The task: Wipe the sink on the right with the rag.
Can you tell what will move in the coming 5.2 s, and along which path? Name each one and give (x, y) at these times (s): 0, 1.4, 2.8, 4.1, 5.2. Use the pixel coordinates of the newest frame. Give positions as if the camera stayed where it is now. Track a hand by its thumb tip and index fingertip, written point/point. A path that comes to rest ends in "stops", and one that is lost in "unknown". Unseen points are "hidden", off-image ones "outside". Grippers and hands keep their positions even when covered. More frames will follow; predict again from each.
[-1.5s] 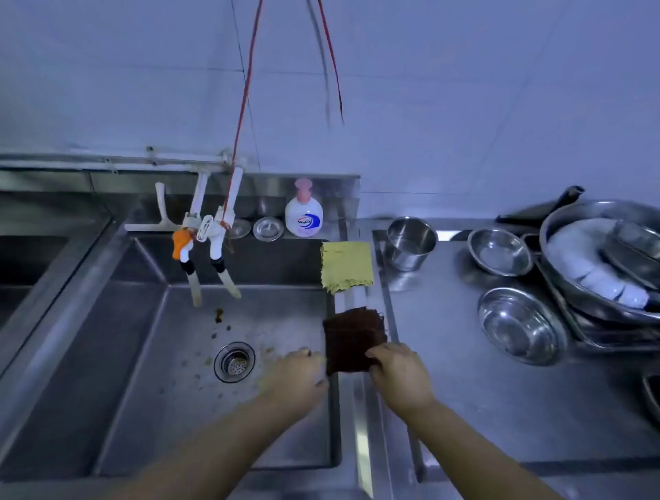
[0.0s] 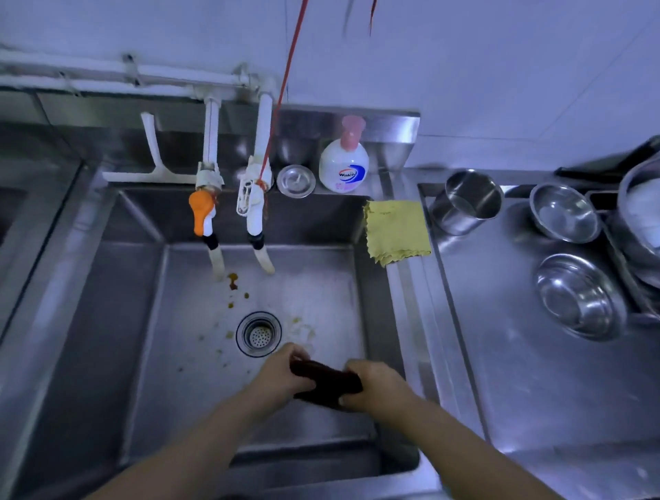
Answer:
dark brown rag: (326, 383) (338, 311) (325, 292) (292, 290) (305, 301)
left hand: (308, 388)/(307, 367) (255, 376)/(262, 351) (249, 379)/(236, 332) stops
right hand: (342, 399)/(347, 384) (326, 319)/(334, 296) (311, 310)/(311, 278) (283, 313)/(272, 285) (287, 320)/(289, 290)

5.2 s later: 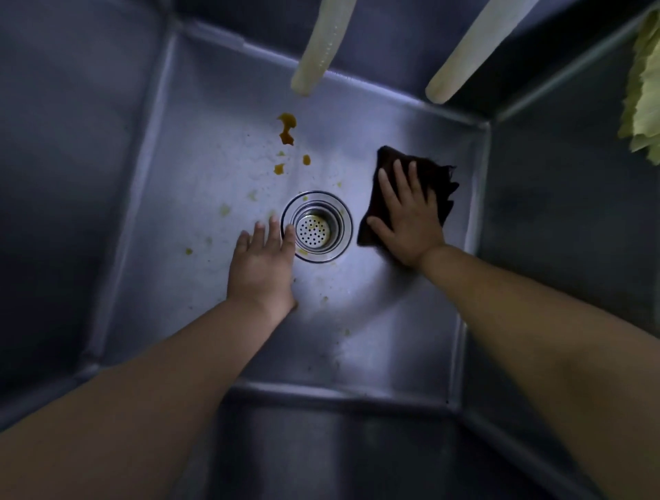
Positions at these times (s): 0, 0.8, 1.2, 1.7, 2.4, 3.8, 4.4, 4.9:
dark brown rag: (407, 198) (297, 259) (241, 240) (246, 286) (186, 238) (203, 131) (351, 122) (445, 171)
left hand: (295, 292)/(289, 220) (172, 290)/(173, 215) (157, 245)/(157, 196) (268, 324)/(286, 267) (235, 256)/(204, 203) (245, 145)/(208, 81) (387, 139)/(361, 89) (466, 202)/(477, 156)
right hand: (370, 219)/(382, 173) (251, 284)/(280, 231) (196, 273)/(210, 214) (400, 326)/(391, 276) (370, 288)/(374, 257) (381, 279)/(390, 242) (401, 269)/(415, 266) (420, 271)/(434, 267)

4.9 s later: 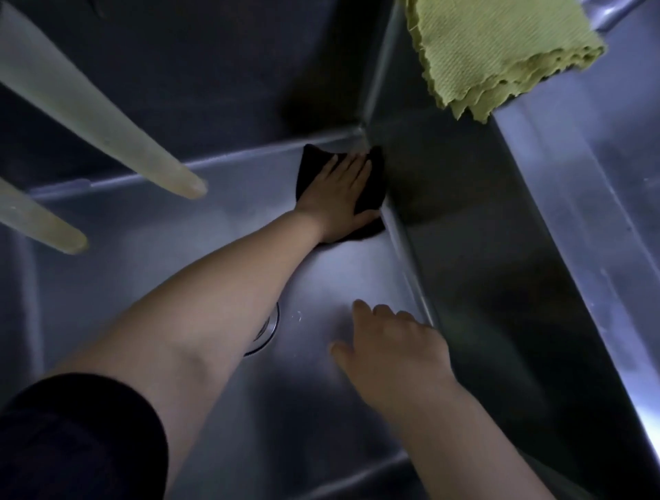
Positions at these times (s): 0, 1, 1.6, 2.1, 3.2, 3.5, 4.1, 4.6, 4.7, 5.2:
dark brown rag: (340, 192) (170, 311) (286, 341) (177, 290) (246, 326) (249, 318) (248, 318) (257, 316) stops
left hand: (375, 211)/(364, 161) (216, 291)/(166, 267) (320, 360)/(309, 307) (219, 279)/(173, 252) (196, 371)/(201, 308) (202, 378)/(191, 292) (203, 387)/(215, 306) (212, 387)/(217, 301) (210, 386)/(216, 301) (206, 387)/(216, 298)
right hand: (334, 328)/(354, 310) (308, 338)/(333, 322) (328, 308)/(351, 288) (321, 313)/(347, 293) (199, 364)/(221, 314) (203, 354)/(217, 316) (214, 364)/(225, 322) (205, 380)/(226, 319) (204, 369)/(229, 324) (196, 354)/(223, 311)

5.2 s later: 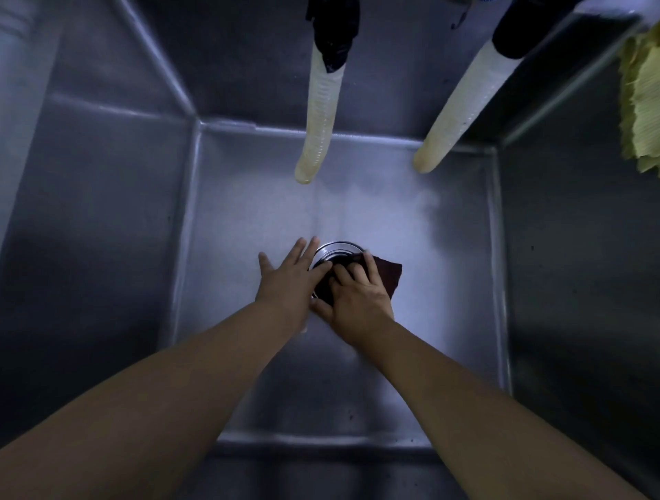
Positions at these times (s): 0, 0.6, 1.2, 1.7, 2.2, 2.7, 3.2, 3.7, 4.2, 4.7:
dark brown rag: (358, 281) (359, 282) (272, 397) (264, 384) (217, 392) (375, 413) (476, 417) (339, 440) (481, 446) (413, 384)
left hand: (300, 324)/(328, 255) (297, 319)/(324, 250) (227, 315)/(241, 294) (276, 422)/(300, 380) (205, 434)/(254, 406) (366, 439)/(402, 432) (472, 450)/(500, 436) (342, 463)/(363, 447) (503, 465)/(518, 444) (407, 415)/(432, 373)
right hand: (309, 294)/(326, 268) (334, 298)/(341, 289) (289, 405)/(262, 358) (487, 345)/(478, 318) (493, 328)/(487, 304) (512, 301)/(514, 284) (502, 307)/(502, 287) (499, 313)/(497, 294) (504, 303)/(501, 286) (499, 308)/(497, 294)

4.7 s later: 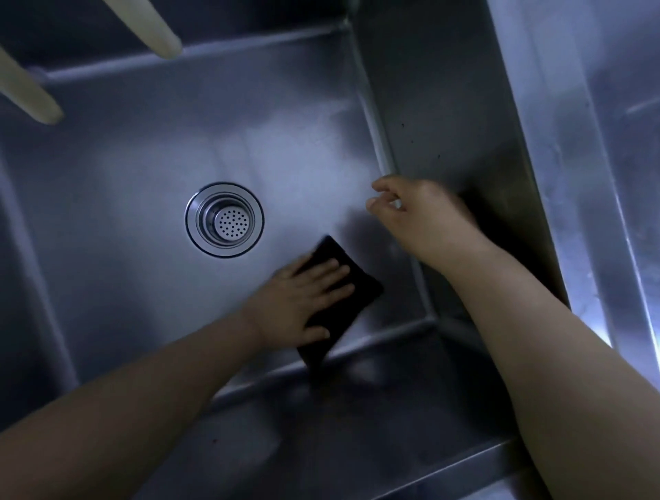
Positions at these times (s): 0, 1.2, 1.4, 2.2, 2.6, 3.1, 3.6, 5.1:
dark brown rag: (328, 299) (333, 104) (341, 151) (68, 167) (152, 305) (284, 213) (257, 114) (183, 339)
left hand: (327, 328)/(344, 282) (376, 107)/(360, 64) (377, 170)/(377, 130) (123, 165)/(95, 123) (202, 301)/(178, 264) (312, 239)/(318, 196) (301, 124)/(295, 80) outside/(7, 317)
right hand: (368, 198)/(370, 184) (361, 234)/(378, 237) (365, 213)/(376, 198) (344, 259)/(346, 226) (338, 265)/(342, 234) (340, 249)/(340, 214) (343, 238)/(346, 204) (203, 365)/(162, 360)

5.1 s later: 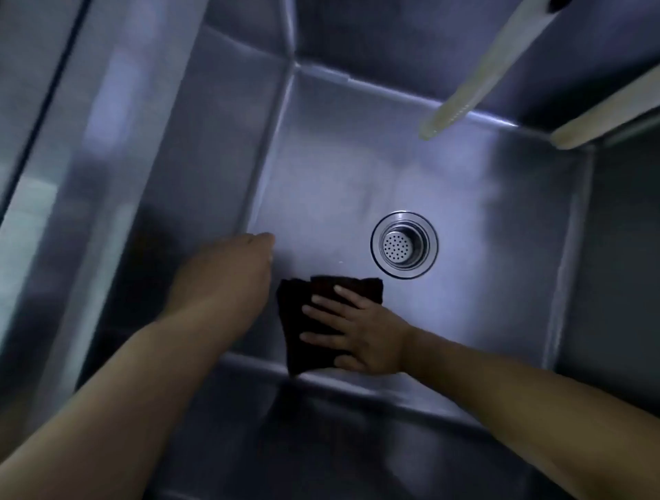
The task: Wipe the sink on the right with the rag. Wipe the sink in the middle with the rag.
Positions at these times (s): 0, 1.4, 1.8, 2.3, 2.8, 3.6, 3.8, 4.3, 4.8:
dark brown rag: (328, 323) (458, 302) (464, 378) outside hidden hidden hidden outside outside
left hand: (262, 251)/(267, 240) (269, 261)/(259, 266) (270, 282)/(273, 273) (138, 490)/(138, 368) unknown
right hand: (332, 354)/(305, 329) (451, 337)/(443, 300) (481, 378)/(459, 335) unknown

